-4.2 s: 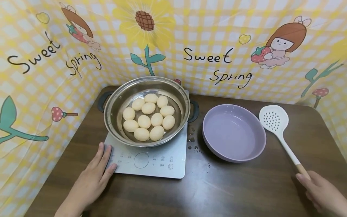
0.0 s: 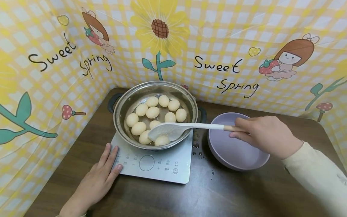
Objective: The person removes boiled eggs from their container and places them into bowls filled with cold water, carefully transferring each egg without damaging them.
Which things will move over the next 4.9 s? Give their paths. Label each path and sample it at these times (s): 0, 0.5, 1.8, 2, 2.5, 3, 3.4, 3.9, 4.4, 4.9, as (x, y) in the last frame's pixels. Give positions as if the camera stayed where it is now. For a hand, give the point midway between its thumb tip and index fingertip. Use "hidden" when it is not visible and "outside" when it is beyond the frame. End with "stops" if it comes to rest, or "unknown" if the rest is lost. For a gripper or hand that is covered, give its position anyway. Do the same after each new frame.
white slotted spoon with wooden handle: (191, 126) (188, 127) (190, 124) (194, 121) (215, 117) (248, 123) (258, 132) (255, 141) (259, 137) (263, 131)
pale boiled egg: (162, 141) (158, 139) (171, 125) (179, 113) (196, 111) (230, 113) (241, 123) (233, 138) (234, 142) (228, 152)
right hand: (230, 134) (222, 131) (225, 130) (231, 130) (255, 129) (289, 139) (296, 149) (291, 157) (293, 156) (300, 154)

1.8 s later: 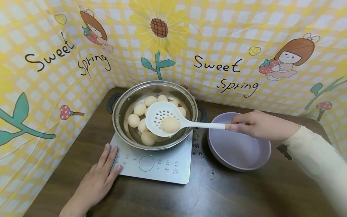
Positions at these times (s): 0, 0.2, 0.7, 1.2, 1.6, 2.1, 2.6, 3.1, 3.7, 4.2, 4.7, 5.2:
white slotted spoon with wooden handle: (190, 124) (194, 122) (216, 117) (248, 123) (258, 132) (256, 141) (260, 137) (263, 131) (269, 127) (265, 123) (242, 116) (213, 114)
pale boiled egg: (170, 125) (179, 114) (196, 111) (230, 113) (241, 123) (233, 138) (234, 142) (227, 153) stops
right hand: (225, 130) (231, 130) (256, 129) (289, 139) (296, 149) (291, 157) (294, 156) (300, 154) (303, 153) (300, 149) (279, 139) (251, 131)

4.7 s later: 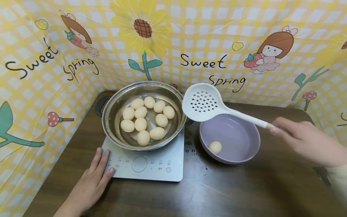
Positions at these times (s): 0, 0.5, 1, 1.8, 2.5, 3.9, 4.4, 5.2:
white slotted spoon with wooden handle: (229, 111) (200, 111) (183, 111) (181, 119) (178, 125) (184, 120) (208, 122) (242, 130)
pale boiled egg: (157, 133) (157, 133) (157, 133) (159, 139) (147, 139) (170, 114) (194, 115) (229, 121)
right hand: (264, 131) (237, 126) (219, 119) (216, 122) (211, 128) (223, 130) (244, 133) (272, 145)

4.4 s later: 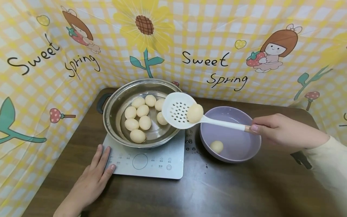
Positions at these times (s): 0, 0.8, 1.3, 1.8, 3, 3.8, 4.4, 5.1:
white slotted spoon with wooden handle: (209, 121) (243, 129) (246, 129) (252, 116) (192, 109) (165, 119) (168, 127) (168, 126)
pale boiled egg: (195, 113) (230, 120) (232, 124) (207, 134) stops
right hand: (245, 132) (274, 145) (276, 145) (284, 137) (231, 126) (198, 128) (203, 133) (201, 129)

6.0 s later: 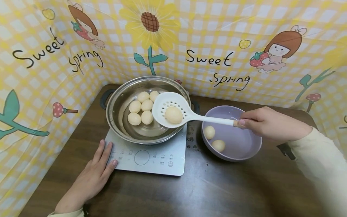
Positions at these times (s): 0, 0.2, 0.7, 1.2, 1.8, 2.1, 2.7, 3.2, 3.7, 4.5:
white slotted spoon with wooden handle: (199, 118) (211, 118) (243, 121) (252, 127) (257, 116) (256, 116) (229, 109) (179, 105) (168, 112) (176, 120)
pale boiled egg: (174, 115) (187, 113) (222, 112) (228, 123) (225, 134) stops
pale boiled egg: (147, 118) (147, 118) (147, 118) (147, 118) (147, 118) (147, 118) (147, 118) (147, 118) (147, 128) (153, 134)
right hand: (233, 127) (245, 128) (276, 136) (281, 143) (290, 139) (291, 138) (261, 131) (213, 118) (201, 120) (210, 127)

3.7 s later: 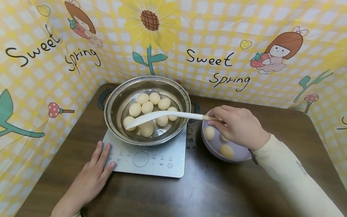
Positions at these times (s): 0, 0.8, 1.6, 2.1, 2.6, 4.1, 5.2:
white slotted spoon with wooden handle: (169, 113) (177, 121) (175, 123) (193, 119) (235, 118) (252, 106) (176, 111)
pale boiled egg: (146, 129) (153, 135) (147, 130) (165, 120) (208, 111) (216, 120) (216, 120)
right hand: (202, 121) (211, 128) (210, 129) (229, 128) (273, 132) (287, 130) (208, 122)

